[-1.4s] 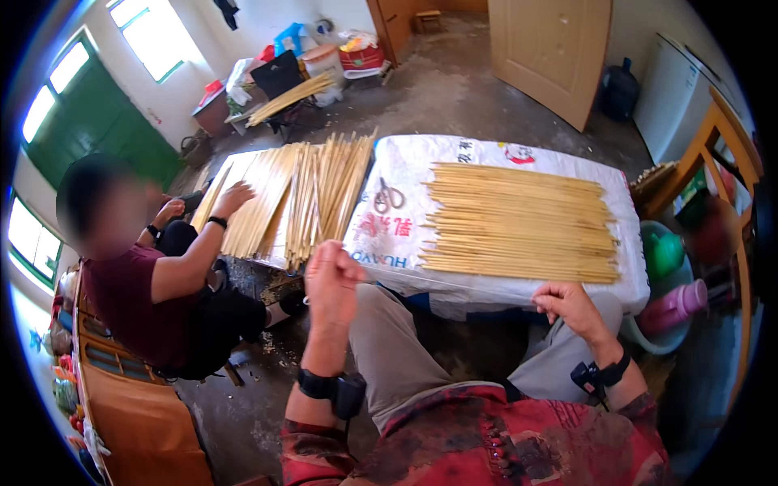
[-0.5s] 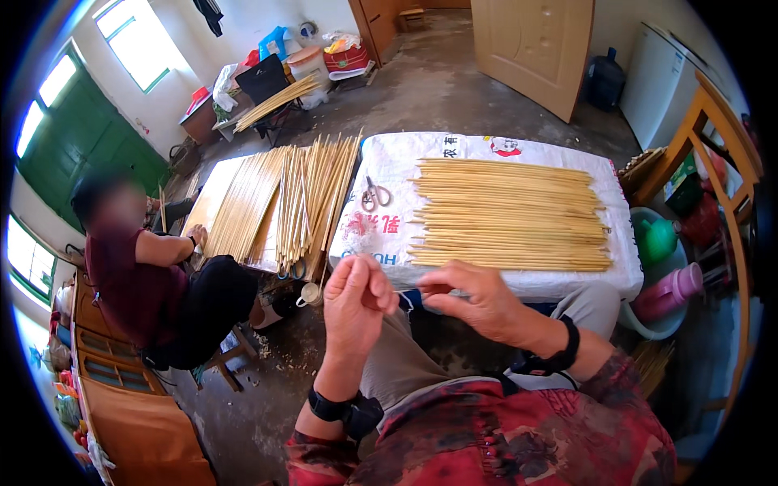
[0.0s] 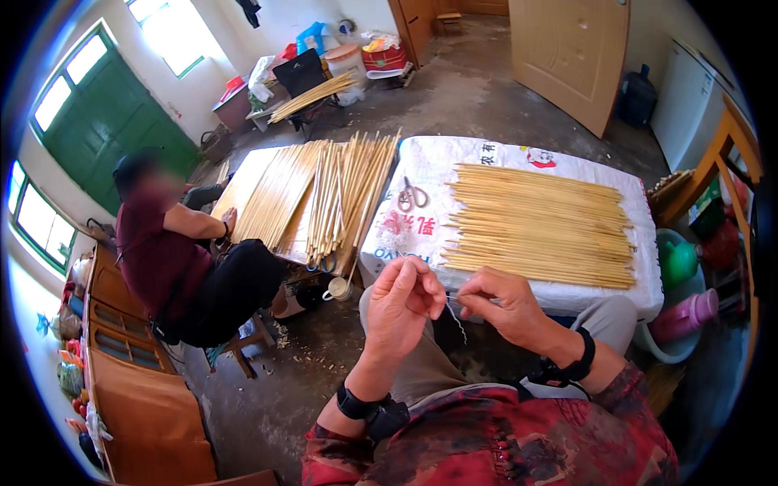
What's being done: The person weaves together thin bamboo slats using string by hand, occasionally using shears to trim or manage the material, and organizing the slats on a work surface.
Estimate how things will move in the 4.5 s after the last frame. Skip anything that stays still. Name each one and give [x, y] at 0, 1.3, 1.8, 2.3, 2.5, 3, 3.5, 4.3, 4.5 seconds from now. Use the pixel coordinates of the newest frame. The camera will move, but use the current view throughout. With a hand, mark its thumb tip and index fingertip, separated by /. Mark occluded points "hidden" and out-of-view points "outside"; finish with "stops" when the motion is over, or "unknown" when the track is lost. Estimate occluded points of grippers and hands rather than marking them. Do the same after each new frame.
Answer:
white string: [452, 310] [473, 306] [471, 299] [480, 306] [480, 309] hidden hidden [555, 325] [562, 316]
left hand: [403, 265]/[421, 268] [422, 243]/[438, 250] [365, 241]/[376, 247] [359, 253]/[370, 258] [416, 259]/[426, 268] [533, 306]/[535, 323] [559, 304]/[564, 317] [510, 334]/[511, 336] [482, 312]/[482, 313]
right hand: [464, 301]/[462, 299] [485, 306]/[478, 313] [547, 320]/[540, 324] [564, 323]/[561, 326] [567, 311]/[561, 312] [542, 316]/[536, 302] [566, 301]/[561, 300] [616, 291]/[610, 290] [662, 280]/[658, 268]

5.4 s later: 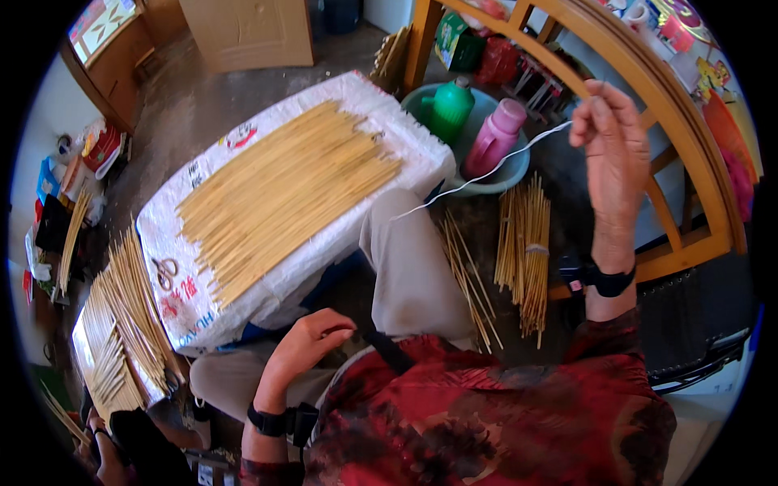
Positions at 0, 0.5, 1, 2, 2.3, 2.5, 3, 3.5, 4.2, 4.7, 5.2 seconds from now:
white string: [483, 176] [436, 272] [430, 271] [418, 284] [420, 286] [415, 287] [417, 286] [410, 287] [410, 294] [408, 295] [403, 298]
left hand: [347, 334]/[350, 329] [370, 394]/[381, 380] [367, 372]/[374, 364] [341, 350]/[344, 355] [340, 346]/[343, 351] [342, 344]/[344, 349] [343, 343]/[346, 347] [339, 362]/[342, 353] [343, 368]/[346, 363] stops
right hand: [589, 108]/[575, 89] [407, 334]/[401, 331] [379, 325]/[373, 324] [372, 353]/[367, 353] [373, 352]/[370, 351] [365, 357]/[365, 355] [371, 355]/[372, 353] [370, 351]/[366, 348] [363, 350]/[361, 346] [366, 358]/[364, 355] [362, 363]/[359, 360]

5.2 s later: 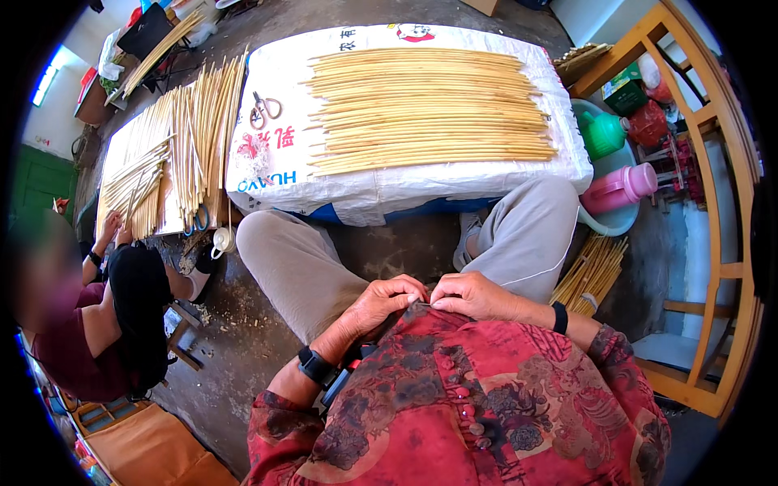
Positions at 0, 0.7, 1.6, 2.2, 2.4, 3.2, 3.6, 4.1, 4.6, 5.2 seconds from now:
white string: [535, 275] [528, 265] [479, 268] [479, 268] [479, 268] [479, 268] [479, 268] [479, 268] [479, 268] hidden
left hand: [416, 298]/[422, 300] [411, 296]/[420, 294] [408, 136]/[391, 106] [398, 138]/[382, 110] [390, 167]/[382, 134] [290, 229]/[277, 231] [287, 240]/[276, 242] [281, 209]/[279, 208] [251, 237]/[242, 234] [245, 236]/[242, 231]
right hand: [438, 308]/[435, 303] [418, 304]/[415, 288] [450, 127]/[463, 101] [452, 130]/[465, 104] [452, 144]/[463, 113] [521, 176]/[520, 156] [501, 175]/[499, 158] [505, 174]/[501, 154] [462, 168]/[452, 152] [235, 150]/[240, 152]

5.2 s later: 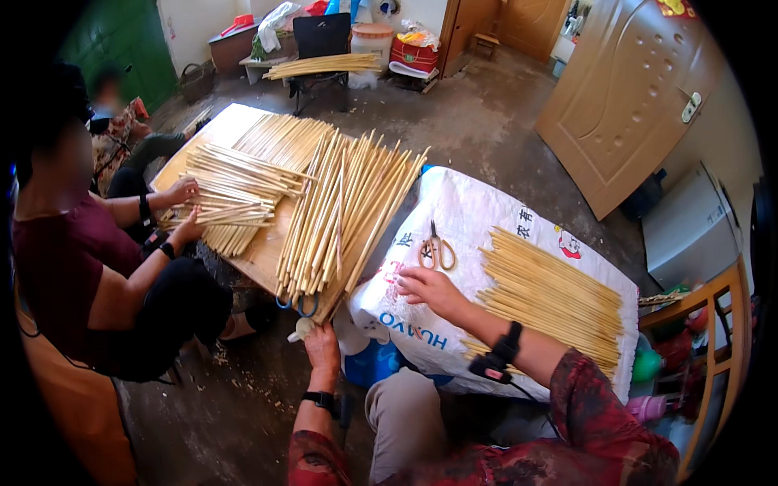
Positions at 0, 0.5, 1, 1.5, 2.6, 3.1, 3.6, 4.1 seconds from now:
bundle of thick bamboo sticks: [340, 213] [340, 213] [349, 210] stops
left hand: [329, 332]/[328, 325] [323, 340]/[322, 335] [290, 245]/[277, 241] [323, 232]/[293, 230] [332, 240]/[304, 235] stops
right hand: [406, 280]/[401, 278] [374, 243]/[375, 260] [369, 240]/[369, 254] [367, 249]/[381, 248] [377, 249]/[392, 237] [380, 242]/[378, 243] [382, 239]/[387, 229] [374, 237]/[384, 224]

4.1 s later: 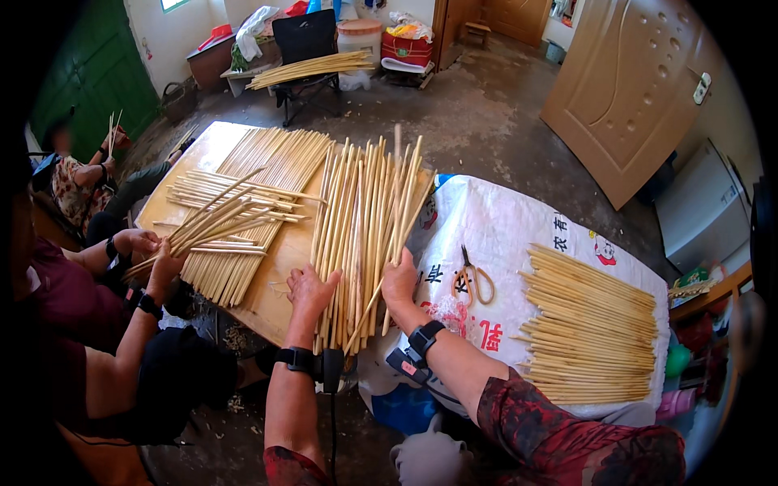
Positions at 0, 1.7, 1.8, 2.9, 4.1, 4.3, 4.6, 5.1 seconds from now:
bundle of thick bamboo sticks: [362, 241] [681, 182] [702, 177] [600, 265] [607, 292] [607, 287] [601, 284] [598, 284]
blue-handled shears: hidden [682, 392] [695, 379] hidden [655, 309] stops
white string: hidden hidden hidden hidden hidden [659, 322] [684, 317] [732, 333]
left hand: [340, 275]/[308, 270] [694, 261]/[657, 201] [710, 266]/[676, 209] [629, 274]/[627, 274] [612, 271]/[601, 262] [610, 269]/[598, 258] [599, 266]/[590, 252] [591, 258]/[579, 244]
right hand: [389, 265]/[398, 248] [707, 243]/[666, 185] [721, 253]/[687, 195] [624, 274]/[611, 258] [646, 328]/[650, 328] [636, 333]/[638, 334] [683, 328]/[679, 329] [733, 324]/[728, 325]

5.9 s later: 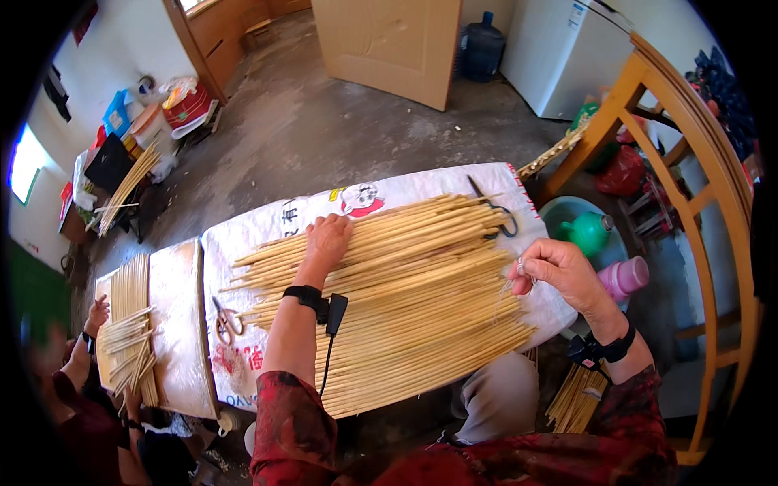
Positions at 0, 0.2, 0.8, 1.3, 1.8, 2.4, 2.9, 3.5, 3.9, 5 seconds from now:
bundle of thick bamboo sticks: [371, 245] [366, 252] [353, 247] stops
white string: [519, 270] [486, 280] [419, 336] [200, 450] [150, 375] [179, 368] [156, 377] hidden hidden [189, 330]
left hand: [351, 226]/[348, 225] [354, 226]/[351, 221] [360, 257]/[370, 232] [205, 421]/[212, 417] [157, 405]/[158, 404] [189, 400]/[180, 394] [231, 446]/[229, 441] [222, 375]/[206, 369] [203, 375]/[189, 372] [202, 340]/[202, 340]
right hand: [527, 263]/[519, 273] [507, 261]/[501, 271] [447, 277]/[443, 288] [238, 404]/[249, 403] [165, 325]/[169, 318] [185, 319]/[187, 320] [295, 341]/[286, 333] [499, 375]/[497, 361] [444, 368]/[438, 353] [436, 368]/[428, 354]

